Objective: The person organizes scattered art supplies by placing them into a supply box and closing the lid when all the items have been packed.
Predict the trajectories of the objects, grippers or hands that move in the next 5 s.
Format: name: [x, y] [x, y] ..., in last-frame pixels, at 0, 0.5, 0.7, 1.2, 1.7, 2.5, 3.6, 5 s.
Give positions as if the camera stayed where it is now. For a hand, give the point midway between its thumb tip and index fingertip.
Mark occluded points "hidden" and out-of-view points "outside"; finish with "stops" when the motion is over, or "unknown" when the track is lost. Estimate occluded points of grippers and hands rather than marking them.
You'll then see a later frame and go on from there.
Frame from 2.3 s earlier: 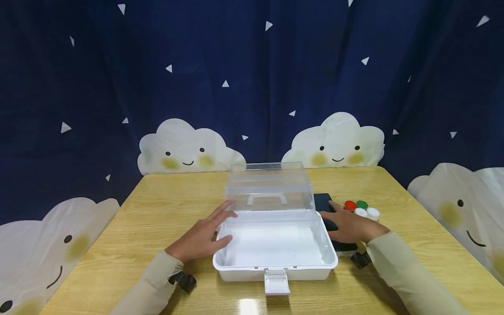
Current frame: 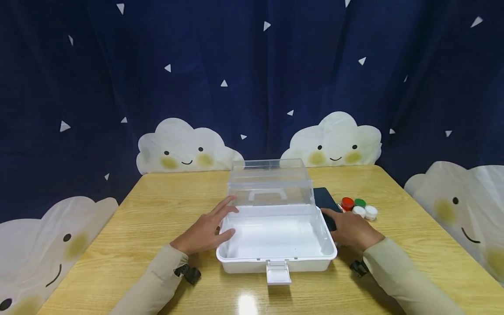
flat paint palette case with dark teal lid: [331, 215] [330, 214] [330, 214] [331, 213] [330, 203] [330, 192] [331, 175] [313, 177]
right hand: [322, 223] [321, 222] [322, 221] [323, 219] [329, 210] [337, 197] [343, 183] [328, 189]

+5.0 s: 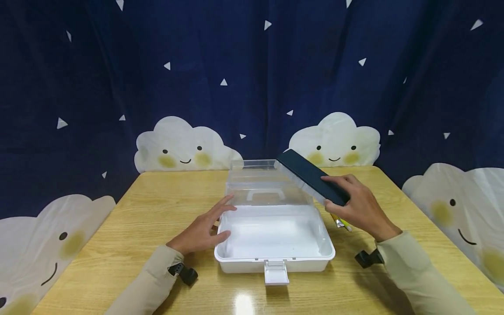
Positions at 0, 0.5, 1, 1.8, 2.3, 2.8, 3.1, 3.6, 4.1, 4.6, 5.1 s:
flat paint palette case with dark teal lid: [313, 178] [302, 186] [293, 196] [285, 209] [283, 216] [281, 222] [281, 227] [283, 236] stops
right hand: [327, 189] [320, 197] [314, 205] [309, 217] [306, 224] [306, 229] [305, 232] [304, 238] [303, 236] [305, 239] [308, 237]

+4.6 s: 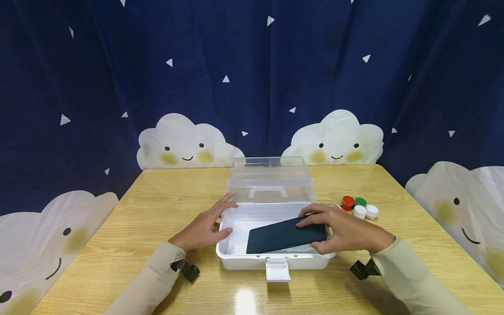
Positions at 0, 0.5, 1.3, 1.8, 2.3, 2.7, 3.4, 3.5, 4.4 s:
right hand: [307, 237] [309, 235] [313, 229] [315, 228] [311, 234] [311, 234] [311, 233] [311, 233] [312, 237]

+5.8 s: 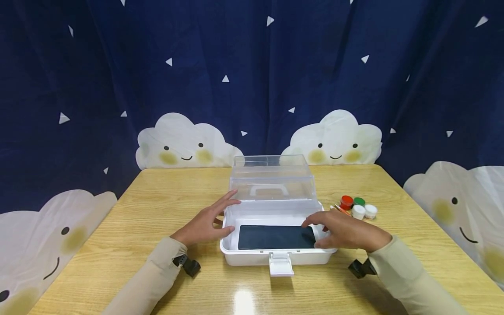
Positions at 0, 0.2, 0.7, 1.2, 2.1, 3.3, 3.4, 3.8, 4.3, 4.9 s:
right hand: [311, 237] [311, 237] [311, 236] [310, 236] [323, 212] [334, 204] [334, 205] [336, 207] [338, 210] [336, 216]

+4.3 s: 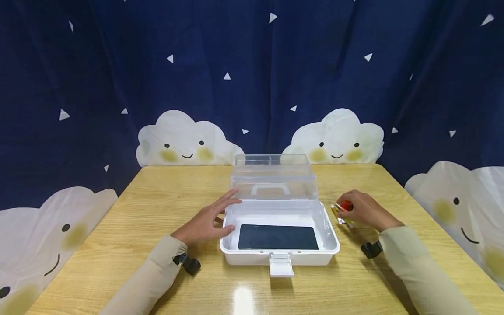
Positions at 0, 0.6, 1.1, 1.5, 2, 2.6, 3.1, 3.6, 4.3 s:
right hand: [339, 209] [337, 215] [338, 217] [337, 218] [339, 220] [338, 219] [338, 219] [338, 215] [340, 210]

